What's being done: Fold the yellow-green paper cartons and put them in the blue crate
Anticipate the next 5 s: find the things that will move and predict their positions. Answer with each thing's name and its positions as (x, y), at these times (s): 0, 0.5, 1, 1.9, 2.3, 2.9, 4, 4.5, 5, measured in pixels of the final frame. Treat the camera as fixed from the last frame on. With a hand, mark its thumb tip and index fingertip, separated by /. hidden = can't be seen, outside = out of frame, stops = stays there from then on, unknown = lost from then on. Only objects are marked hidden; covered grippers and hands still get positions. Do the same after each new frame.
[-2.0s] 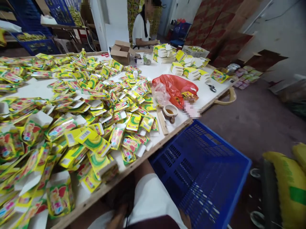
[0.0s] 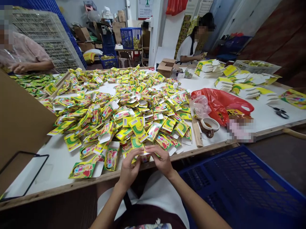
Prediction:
yellow-green paper carton: (144, 156) (146, 156) (145, 157) (227, 199) stops
yellow-green paper carton: (138, 129) (138, 129) (138, 129) (140, 123) (151, 143) (148, 153) (199, 170) (199, 174) (199, 178)
left hand: (141, 158)/(143, 152) (144, 155)/(147, 152) (140, 161)/(142, 154) (141, 134)/(145, 130) (144, 146)/(143, 138) (142, 154)/(144, 148) (138, 163)/(143, 164) unknown
right hand: (150, 153)/(146, 151) (150, 152)/(147, 150) (150, 158)/(147, 154) (148, 137)/(144, 126) (154, 145)/(150, 142) (153, 148)/(150, 145) (197, 160)/(195, 159) (167, 153)/(169, 147) (167, 147)/(169, 141)

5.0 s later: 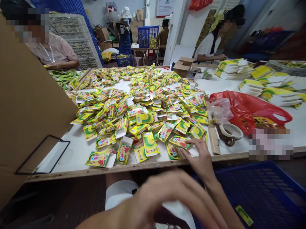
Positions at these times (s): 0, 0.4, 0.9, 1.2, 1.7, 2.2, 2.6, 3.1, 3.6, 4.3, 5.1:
yellow-green paper carton: (182, 142) (171, 151) (167, 150) (162, 150) (158, 151) (160, 153) (159, 152) (187, 165) (224, 182) stops
yellow-green paper carton: (150, 144) (150, 144) (150, 144) (150, 144) (150, 144) (150, 144) (150, 144) (151, 141) (160, 151) (163, 150) (163, 151)
right hand: (182, 148)/(184, 142) (171, 157)/(175, 141) (173, 150)/(176, 147) (168, 150)/(171, 144) (162, 148)/(159, 148) (163, 148)/(159, 146) (166, 153)/(161, 152) (182, 161)/(177, 156) (165, 153)/(166, 148) (166, 148)/(164, 147) (166, 145)/(163, 146)

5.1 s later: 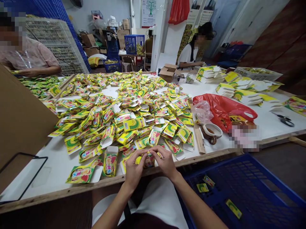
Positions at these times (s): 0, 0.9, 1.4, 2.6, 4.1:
yellow-green paper carton: (149, 159) (208, 205) stops
yellow-green paper carton: (110, 163) (135, 159) (144, 157) (147, 159) (209, 193)
yellow-green paper carton: (125, 165) (125, 165) (125, 165) (125, 165) (142, 156)
left hand: (146, 156)/(148, 154) (130, 163)/(125, 153) (142, 160)/(139, 149) (145, 153)/(147, 152) (131, 156)/(128, 152)
right hand: (153, 152)/(150, 153) (150, 163)/(149, 156) (150, 154)/(147, 148) (150, 151)/(149, 151) (143, 159)/(139, 153)

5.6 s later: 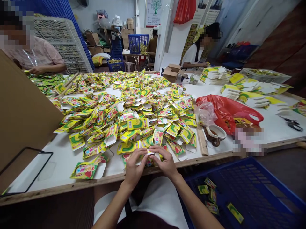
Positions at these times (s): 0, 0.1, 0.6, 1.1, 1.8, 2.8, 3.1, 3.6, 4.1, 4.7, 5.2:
yellow-green paper carton: (150, 159) (150, 158) (149, 156) (195, 162) (222, 197) stops
yellow-green paper carton: hidden hidden (126, 157) (132, 157) (147, 155) (147, 159) (147, 160) (181, 180) (225, 208) stops
yellow-green paper carton: (147, 141) (147, 141) (147, 141) (147, 141) (147, 141) (147, 141) (147, 141) (147, 141) (147, 152) (144, 158) (146, 157)
left hand: (147, 157)/(149, 154) (147, 155)/(149, 153) (146, 153)/(148, 152) (131, 163)/(128, 158) (137, 156)/(136, 151) (145, 156)/(147, 153) (145, 155)/(147, 153) (140, 157)/(141, 154) (141, 156)/(138, 147) (140, 153)/(142, 149) (144, 152)/(144, 148)
right hand: (152, 154)/(149, 152) (152, 153)/(149, 151) (153, 150)/(149, 150) (190, 158)/(187, 158) (147, 154)/(150, 147) (150, 155)/(146, 153) (150, 153)/(147, 153) (179, 158)/(178, 157) (152, 155)/(155, 149) (148, 150)/(145, 148) (147, 149)/(145, 149)

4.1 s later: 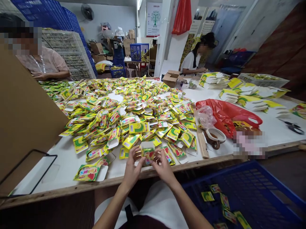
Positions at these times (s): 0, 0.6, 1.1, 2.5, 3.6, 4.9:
yellow-green paper carton: (148, 153) (146, 159) (147, 158) (175, 164) (204, 182) (204, 182)
yellow-green paper carton: (168, 156) (168, 156) (168, 156) (168, 156) (153, 159) (184, 165)
left hand: (143, 158)/(140, 149) (142, 155)/(143, 151) (145, 154)/(146, 151) (141, 157)/(142, 150) (152, 157)/(152, 153) (149, 150)/(147, 143)
right hand: (153, 157)/(157, 151) (149, 152)/(147, 150) (149, 151)/(146, 151) (174, 154)/(171, 155) (159, 153)/(156, 150) (182, 155)/(179, 155)

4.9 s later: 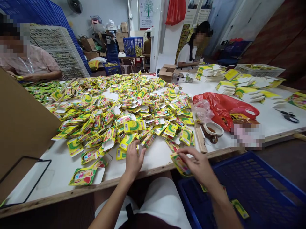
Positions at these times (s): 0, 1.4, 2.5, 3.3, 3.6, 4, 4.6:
yellow-green paper carton: (181, 164) (223, 218) (223, 218) (223, 218) (223, 218) hidden hidden
yellow-green paper carton: (148, 139) (153, 159) (161, 158) (220, 205) stops
yellow-green paper carton: (123, 153) (123, 153) (123, 153) (144, 152) (149, 161) stops
left hand: (144, 150)/(143, 143) (149, 155)/(151, 153) (159, 159)/(162, 153) (142, 151)/(144, 150) (144, 157)/(141, 149) (145, 154)/(147, 148) (145, 149)/(146, 148)
right hand: (178, 154)/(175, 154) (154, 152)/(152, 151) (167, 155)/(165, 154) (159, 159)/(158, 156) (153, 154)/(152, 151) (154, 149)/(151, 147) (150, 148)/(148, 148)

